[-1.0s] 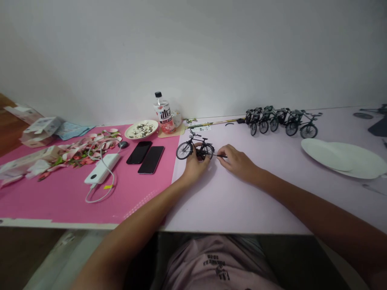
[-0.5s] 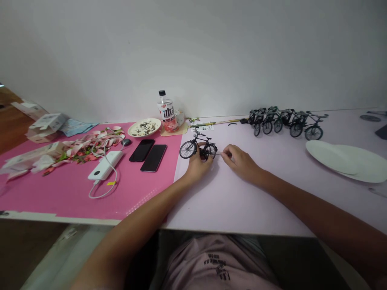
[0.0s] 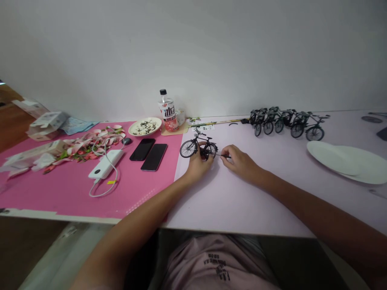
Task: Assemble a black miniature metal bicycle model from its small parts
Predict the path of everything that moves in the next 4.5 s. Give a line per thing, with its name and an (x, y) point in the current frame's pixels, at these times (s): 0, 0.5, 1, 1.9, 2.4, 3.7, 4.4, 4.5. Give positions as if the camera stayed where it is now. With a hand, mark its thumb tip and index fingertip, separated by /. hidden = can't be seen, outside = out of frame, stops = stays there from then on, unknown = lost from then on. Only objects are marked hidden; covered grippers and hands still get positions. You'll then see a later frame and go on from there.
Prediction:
right hand: (222, 158)/(223, 156) (223, 155)/(223, 155) (222, 155)/(225, 157) (221, 156)/(226, 160) (222, 155)/(227, 163) (221, 154)/(221, 156) (221, 157)/(222, 163) (220, 158)/(222, 165)

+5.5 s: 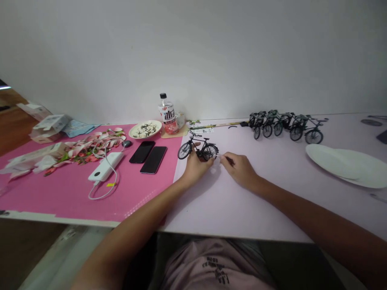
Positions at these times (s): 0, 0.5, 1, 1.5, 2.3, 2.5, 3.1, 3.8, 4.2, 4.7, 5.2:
black miniature bicycle: (199, 149) (203, 150) (207, 149) (211, 145) (211, 145) (211, 145) (211, 144) (217, 144) (218, 144) (216, 146) (211, 153)
small screwdriver: (227, 159) (230, 149) (231, 149) (235, 148) (235, 148) (235, 148) (236, 149) (230, 151) (227, 153) (226, 155) (225, 157)
left hand: (215, 159)/(202, 144) (220, 162)/(205, 146) (220, 161)/(208, 145) (206, 146)/(212, 144) (208, 150)/(211, 144) (207, 149)/(211, 144) (208, 149)/(208, 142) (221, 157)/(218, 155) (221, 156)/(218, 154) (219, 155)/(209, 145) (217, 163)/(214, 149)
right hand: (220, 157)/(223, 166) (224, 152)/(225, 150) (225, 150)/(227, 153) (229, 146)/(231, 152) (228, 146)/(231, 153) (228, 147)/(232, 153) (228, 147)/(232, 152) (223, 153)/(226, 157) (221, 156)/(223, 160) (220, 161)/(224, 163) (220, 163)/(221, 168)

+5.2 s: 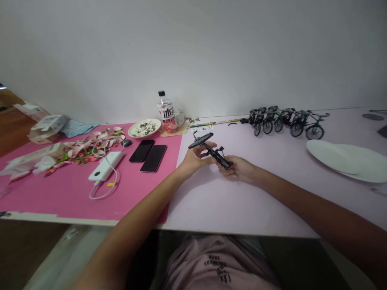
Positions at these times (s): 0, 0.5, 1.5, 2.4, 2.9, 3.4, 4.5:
black miniature bicycle: (211, 151) (208, 145) (208, 147) (205, 142) (211, 150) stops
small screwdriver: (226, 154) (224, 157) (232, 157) (225, 154) (234, 148) stops
left hand: (218, 161)/(215, 146) (213, 157)/(217, 142) (216, 156)/(215, 154) (211, 147)/(203, 142) (219, 157)/(215, 149) (221, 159)/(219, 151) (221, 160)/(219, 153)
right hand: (220, 161)/(222, 166) (218, 160)/(222, 166) (216, 162)/(214, 171) (216, 157)/(220, 164) (226, 144)/(224, 152) (223, 149)/(229, 155) (222, 150)/(225, 154)

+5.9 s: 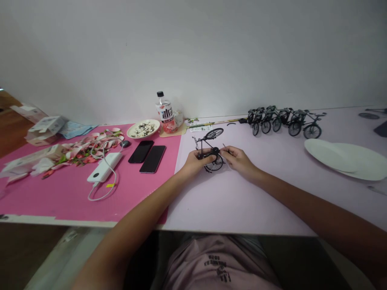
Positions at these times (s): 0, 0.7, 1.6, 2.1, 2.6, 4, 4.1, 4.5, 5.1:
small screwdriver: (227, 148) (228, 149) (228, 150) (228, 149) (230, 145) (224, 155) stops
right hand: (219, 151)/(220, 154) (219, 152)/(220, 154) (219, 152)/(220, 154) (219, 152)/(220, 154) (228, 147)/(226, 150) (222, 157)/(223, 157) stops

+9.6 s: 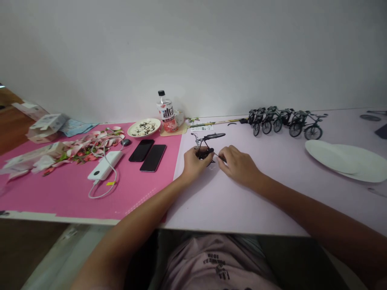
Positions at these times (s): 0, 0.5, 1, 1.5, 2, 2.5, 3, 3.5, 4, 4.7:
black miniature bicycle: (206, 148) (206, 149) (207, 151) (206, 150) (207, 151) (212, 156) (213, 159) (214, 153) (214, 157) (212, 151)
small screwdriver: (221, 157) (219, 155) (229, 152) (229, 148) (230, 149) (236, 142) (232, 143) (236, 138) (227, 157) (225, 156)
left hand: (213, 154)/(210, 152) (213, 155)/(210, 153) (219, 155)/(212, 152) (210, 144)/(212, 154) (208, 148)/(211, 151) (212, 153)/(212, 155) (214, 154)/(213, 159) (209, 151)/(209, 152) (211, 154)/(212, 154) (207, 148)/(206, 148)
right hand: (218, 158)/(220, 159) (217, 157)/(224, 161) (225, 151)/(227, 159) (226, 148)/(227, 153) (227, 147)/(225, 150) (223, 149)/(227, 139) (223, 145)/(228, 151) (228, 144)/(230, 140) (219, 157)/(217, 158) (222, 157)/(221, 158)

